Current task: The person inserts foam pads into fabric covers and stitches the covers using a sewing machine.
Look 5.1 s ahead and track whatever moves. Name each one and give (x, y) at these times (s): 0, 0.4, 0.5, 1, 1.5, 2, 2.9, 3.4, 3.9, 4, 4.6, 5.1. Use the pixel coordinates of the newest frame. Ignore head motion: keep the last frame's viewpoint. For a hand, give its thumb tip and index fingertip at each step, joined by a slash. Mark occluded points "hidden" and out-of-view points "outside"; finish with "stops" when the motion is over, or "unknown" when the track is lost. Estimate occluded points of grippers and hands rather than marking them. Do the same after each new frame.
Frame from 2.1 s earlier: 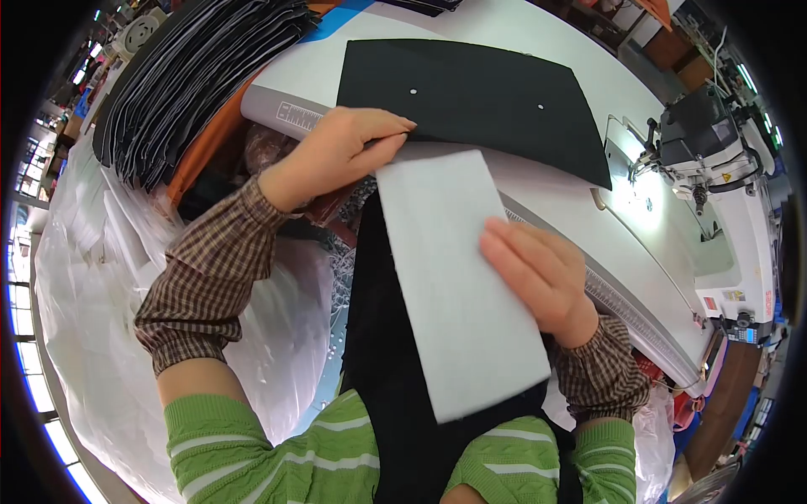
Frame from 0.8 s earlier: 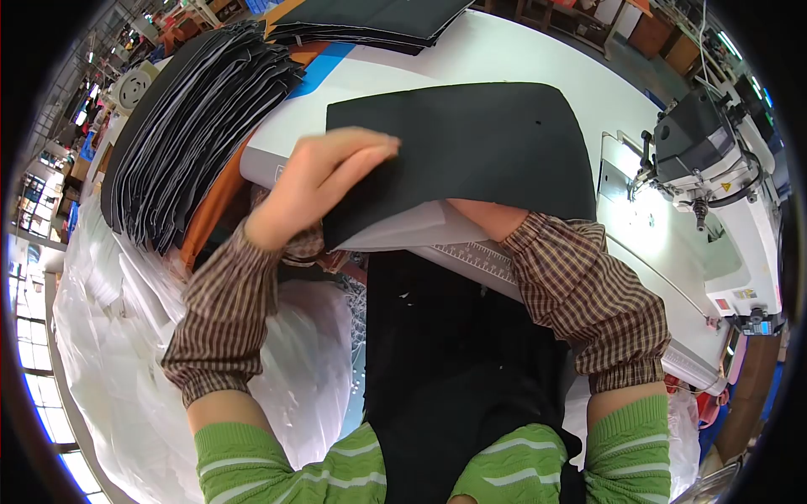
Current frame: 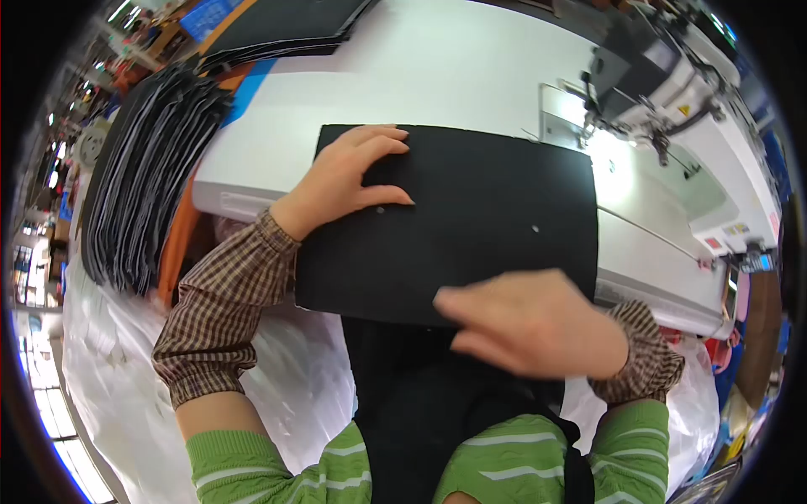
black fabric cover with two holes: (451, 220) (579, 252) (577, 254) (587, 243) (590, 238) (593, 234) (600, 234) (613, 216) (614, 222) stops
left hand: (404, 193)/(405, 158) (562, 216)/(569, 187) (564, 216)/(570, 186) (575, 205)/(577, 170) (581, 200)/(581, 164) (580, 193)/(580, 159) (579, 189)/(585, 163) (565, 220)/(583, 201) unknown
right hand: (470, 340)/(454, 298) (600, 188)/(609, 171) (603, 185)/(608, 167) (608, 174)/(593, 161) (608, 167)/(594, 156) (626, 151)/(628, 149) (609, 210)/(614, 195) (741, 296)/(742, 295) (723, 283)/(721, 292) (724, 282)/(722, 292) (727, 293)/(724, 292) (740, 286)/(730, 282)

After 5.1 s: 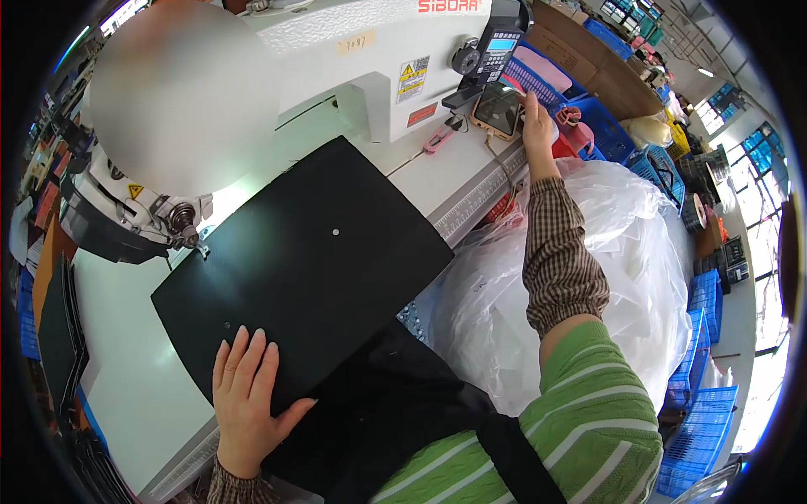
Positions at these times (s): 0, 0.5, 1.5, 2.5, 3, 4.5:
black fabric cover with two holes: (295, 273) (296, 270) (276, 286) (270, 282) (273, 294) (263, 327)
left hand: (309, 395)/(275, 349) (299, 387)/(278, 347) (280, 377)/(279, 360) (279, 382)/(276, 358) (278, 389)/(273, 356) (275, 397)/(268, 383)
right hand: (526, 94)/(513, 102) (524, 106)/(503, 111) (322, 364)/(306, 352) (289, 341)/(275, 331) (307, 358)/(284, 356) (284, 360)/(256, 356)

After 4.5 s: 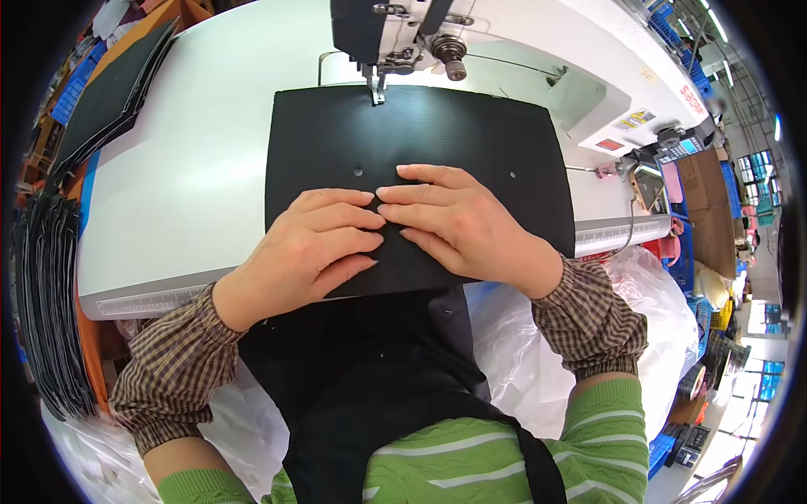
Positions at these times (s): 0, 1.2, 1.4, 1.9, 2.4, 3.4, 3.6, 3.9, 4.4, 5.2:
black fabric cover with two holes: (422, 183) (454, 154) (450, 153) (423, 156) (406, 151) (410, 123) (413, 116) (412, 108) (404, 92) (408, 92)
left hand: (362, 266)/(376, 242) (416, 227)/(423, 207) (404, 231)/(416, 210) (361, 250)/(385, 222) (342, 248)/(368, 230) (342, 195)/(371, 180) (341, 184)/(368, 170) (337, 169)/(361, 158) (337, 146)/(360, 131) (340, 119)/(341, 117)
right hand: (410, 233)/(386, 206) (448, 259)/(444, 248) (447, 261)/(442, 250) (428, 234)/(405, 218) (424, 235)/(393, 221) (428, 198)/(405, 188) (430, 196)/(409, 184) (426, 181)/(406, 170) (434, 163)/(413, 149) (452, 156)/(441, 144)

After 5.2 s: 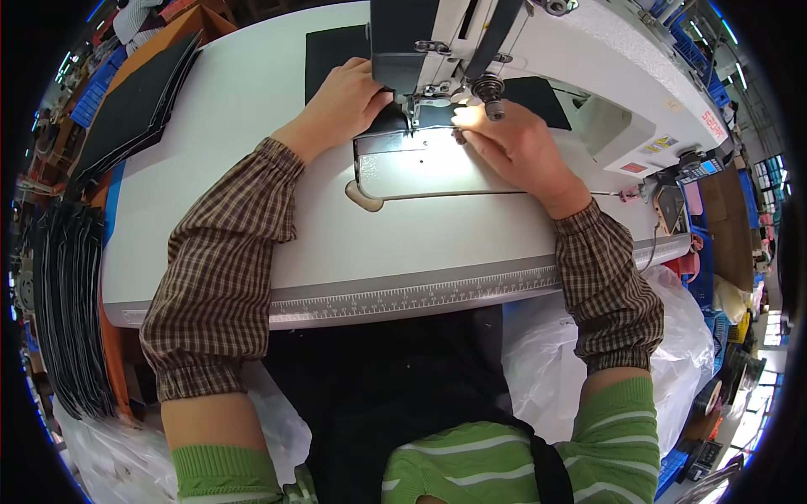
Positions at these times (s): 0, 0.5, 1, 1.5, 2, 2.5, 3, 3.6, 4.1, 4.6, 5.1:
black fabric cover with two holes: (438, 83) (366, 214) (368, 224) (374, 234) (374, 230) (376, 218) (376, 225) (383, 189) (419, 172) (422, 176) (415, 160)
left hand: (379, 104)/(380, 103) (291, 269)/(292, 265) (331, 257)/(331, 233) (409, 221)/(412, 158) (407, 216)/(408, 155) (407, 200)/(404, 144) (410, 211)/(408, 154) (312, 123)/(328, 117) (355, 159)/(371, 152) (362, 200)/(369, 192) (359, 297)/(358, 288)
right hand: (472, 137)/(463, 126) (478, 144)/(476, 122) (461, 150)/(464, 128) (456, 148)/(440, 138) (450, 141)/(441, 136) (470, 103)/(476, 99) (471, 104)/(477, 102) (460, 168)/(452, 154) (485, 201)/(472, 183) (484, 222)/(475, 206) (483, 214)/(472, 195)

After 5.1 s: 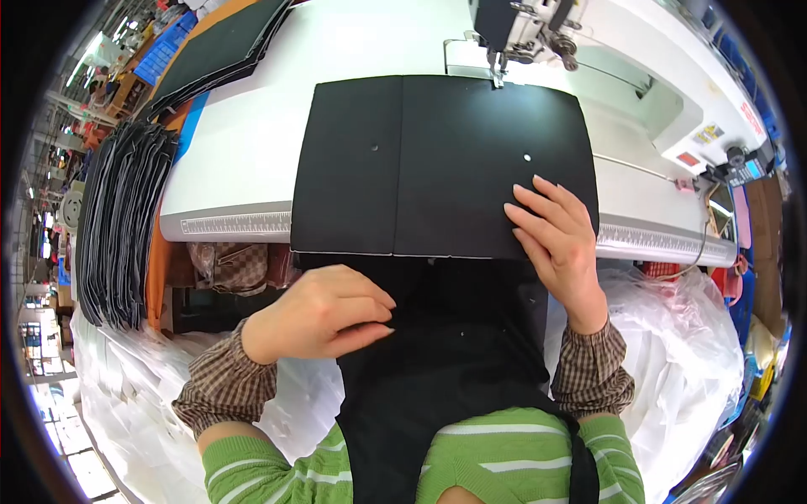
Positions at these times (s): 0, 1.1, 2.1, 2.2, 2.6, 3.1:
black fabric cover with two holes: (448, 157) (457, 157) (513, 176) (505, 172) (487, 176) (482, 173)
left hand: (374, 322)/(374, 313) (419, 288)/(425, 298) (470, 244)/(488, 230) (472, 239)/(487, 226) (472, 244)/(486, 232) (468, 246)/(487, 232)
right hand: (518, 230)/(508, 210) (528, 236)/(521, 217) (632, 363)/(648, 347) (642, 364)/(657, 344) (555, 321)/(547, 307) (563, 293)/(556, 277)

